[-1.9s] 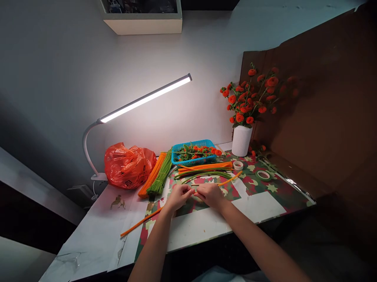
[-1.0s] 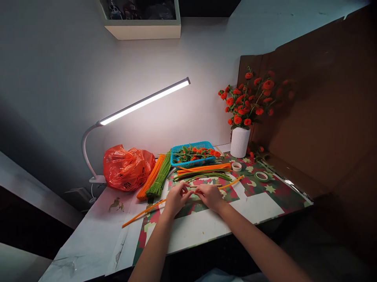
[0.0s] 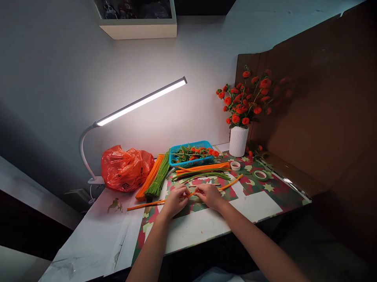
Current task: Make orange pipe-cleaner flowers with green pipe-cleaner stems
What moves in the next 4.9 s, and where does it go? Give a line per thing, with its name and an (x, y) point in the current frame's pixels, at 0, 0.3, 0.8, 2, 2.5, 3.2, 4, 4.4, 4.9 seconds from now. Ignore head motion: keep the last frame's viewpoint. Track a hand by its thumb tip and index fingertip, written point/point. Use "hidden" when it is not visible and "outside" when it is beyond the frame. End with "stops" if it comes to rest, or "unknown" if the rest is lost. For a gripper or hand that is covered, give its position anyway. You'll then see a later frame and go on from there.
long orange pipe cleaner: (192, 193) (194, 193) (194, 193) (193, 192) (189, 201) (193, 199) (192, 199) (190, 212) (191, 215)
left hand: (186, 197)/(190, 198) (191, 194)/(194, 195) (193, 193)/(192, 196) (192, 194)/(192, 195) (190, 203)/(185, 206) (183, 202)/(192, 198) (188, 200)/(189, 204) (190, 217)/(187, 219) (187, 216)/(186, 220)
right hand: (196, 193)/(195, 194) (196, 194)/(196, 196) (196, 193)/(196, 194) (195, 191)/(196, 195) (194, 200)/(194, 205) (194, 199)/(198, 202) (195, 200)/(197, 205) (195, 213)/(199, 216) (197, 214)/(200, 215)

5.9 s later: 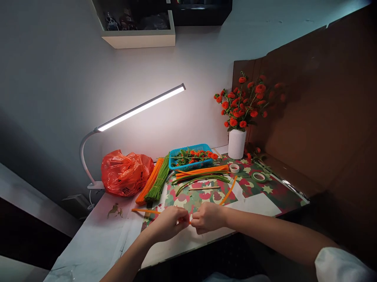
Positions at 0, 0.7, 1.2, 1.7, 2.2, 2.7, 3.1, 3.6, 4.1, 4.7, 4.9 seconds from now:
long orange pipe cleaner: (190, 222) (192, 210) (194, 215) (194, 212) (197, 209) (222, 175) (235, 182) (238, 182) stops
thin wooden stick: (204, 188) (204, 188) (204, 188) (204, 188) (204, 188) (204, 188) (204, 188) (195, 189) (192, 172) stops
left hand: (185, 223)/(187, 228) (190, 212)/(188, 218) (190, 213)/(187, 220) (189, 211)/(187, 217) (190, 211)/(189, 216) (185, 188)/(185, 194) (184, 184)/(187, 185) (192, 189)/(191, 190) (188, 184)/(188, 184) stops
right hand: (196, 229)/(198, 225) (200, 213)/(201, 215) (197, 214)/(201, 220) (195, 212)/(200, 217) (207, 204)/(210, 208) (233, 169)/(231, 170) (194, 186)/(192, 187) (199, 185)/(198, 190) (198, 187)/(198, 193) stops

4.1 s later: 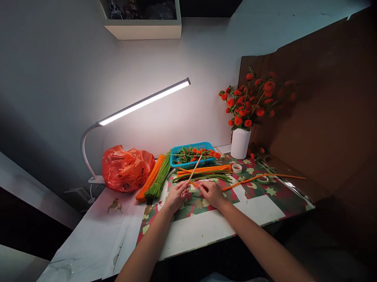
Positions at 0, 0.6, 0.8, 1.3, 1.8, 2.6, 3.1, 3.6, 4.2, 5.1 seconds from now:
long orange pipe cleaner: (242, 183) (241, 183) (241, 182) (243, 181) (240, 168) (237, 180) (239, 192) (246, 192) (242, 171) (259, 203)
thin wooden stick: (194, 171) (195, 172) (196, 171) (207, 202) (207, 205) (201, 186) (198, 175) (207, 188) (205, 182) (202, 174)
left hand: (189, 183)/(189, 182) (190, 182)/(189, 185) (189, 182)/(188, 184) (192, 197)/(192, 199) (194, 197)/(192, 200) (193, 187)/(194, 187) (188, 184)/(184, 185) (193, 190)/(191, 188) (200, 192)/(201, 189) (196, 187)/(199, 188)
right hand: (199, 186)/(199, 191) (199, 187)/(200, 192) (198, 188)/(199, 193) (198, 190)/(201, 195) (196, 188)/(200, 189) (192, 188)/(196, 193) (191, 189)/(193, 194) (194, 190)/(201, 193) (197, 190)/(202, 192) (198, 189)/(205, 193)

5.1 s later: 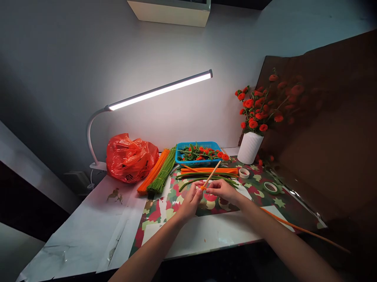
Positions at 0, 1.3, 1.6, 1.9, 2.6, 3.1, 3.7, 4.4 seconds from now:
long orange pipe cleaner: (271, 215) (250, 185) (252, 188) (245, 184) (242, 188) (242, 183) (245, 189) (242, 186)
thin wooden stick: (211, 175) hidden (223, 193) (213, 203) (219, 187) (212, 197) (220, 187) (215, 184)
right hand: (205, 190)/(210, 194) (208, 191)/(209, 194) (210, 198)/(213, 199) (207, 199)/(214, 199) (209, 194)/(209, 200) (209, 196)/(215, 199) (212, 196)/(211, 198) (212, 192)/(208, 193)

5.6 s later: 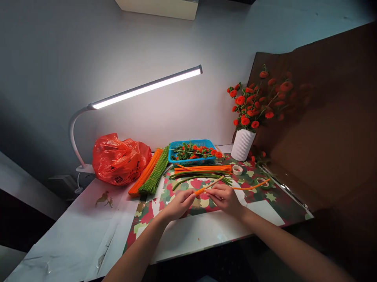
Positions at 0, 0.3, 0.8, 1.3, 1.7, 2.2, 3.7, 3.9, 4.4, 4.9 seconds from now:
long orange pipe cleaner: (237, 189) (242, 191) (235, 182) (241, 196) (205, 202) (200, 196) (201, 191) (201, 186) (202, 186) (203, 191)
thin wooden stick: (210, 184) (213, 186) (209, 200) (209, 183) (216, 200) (206, 193) (207, 187) (208, 179) (209, 179) (210, 183)
left hand: (198, 194)/(195, 202) (198, 196)/(199, 203) (199, 203)/(196, 213) (195, 191)/(197, 198) (198, 205)/(198, 214) (196, 198)/(193, 208) (197, 195)/(197, 202) (195, 191)/(192, 197) (195, 193)/(194, 200) (199, 199)/(197, 207)
right hand: (209, 193)/(204, 193) (210, 194)/(209, 196) (206, 197)/(208, 198) (207, 190)/(205, 189) (212, 201)/(214, 200) (207, 190)/(207, 193) (212, 187)/(208, 193) (210, 186)/(209, 189) (211, 181)/(216, 182) (210, 185)/(208, 183)

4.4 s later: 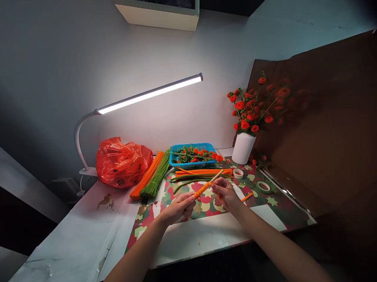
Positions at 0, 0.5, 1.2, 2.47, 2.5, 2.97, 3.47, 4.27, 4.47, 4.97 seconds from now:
long orange pipe cleaner: (203, 190) (204, 194) (206, 193) (209, 207) (210, 208) (237, 179) (232, 229) (242, 237) (243, 237) (206, 194)
thin wooden stick: (210, 183) (210, 187) (211, 187) (217, 208) (217, 210) hidden hidden hidden hidden (207, 187)
left hand: (196, 196)/(195, 203) (199, 202)/(198, 210) (205, 192)/(200, 202) (210, 209)/(199, 217) (211, 211)/(200, 218) (206, 206)/(200, 215) (201, 197)/(197, 206) (205, 195)/(197, 206) (205, 196)/(197, 206) (204, 193)/(200, 205)
right hand: (212, 185)/(216, 186) (211, 189)/(208, 186) (208, 195)/(205, 194) (213, 212)/(212, 211) (215, 214)/(213, 213) (215, 203)/(213, 204) (208, 195)/(204, 201) (205, 196)/(202, 198) (206, 196)/(202, 197) (207, 196)/(202, 193)

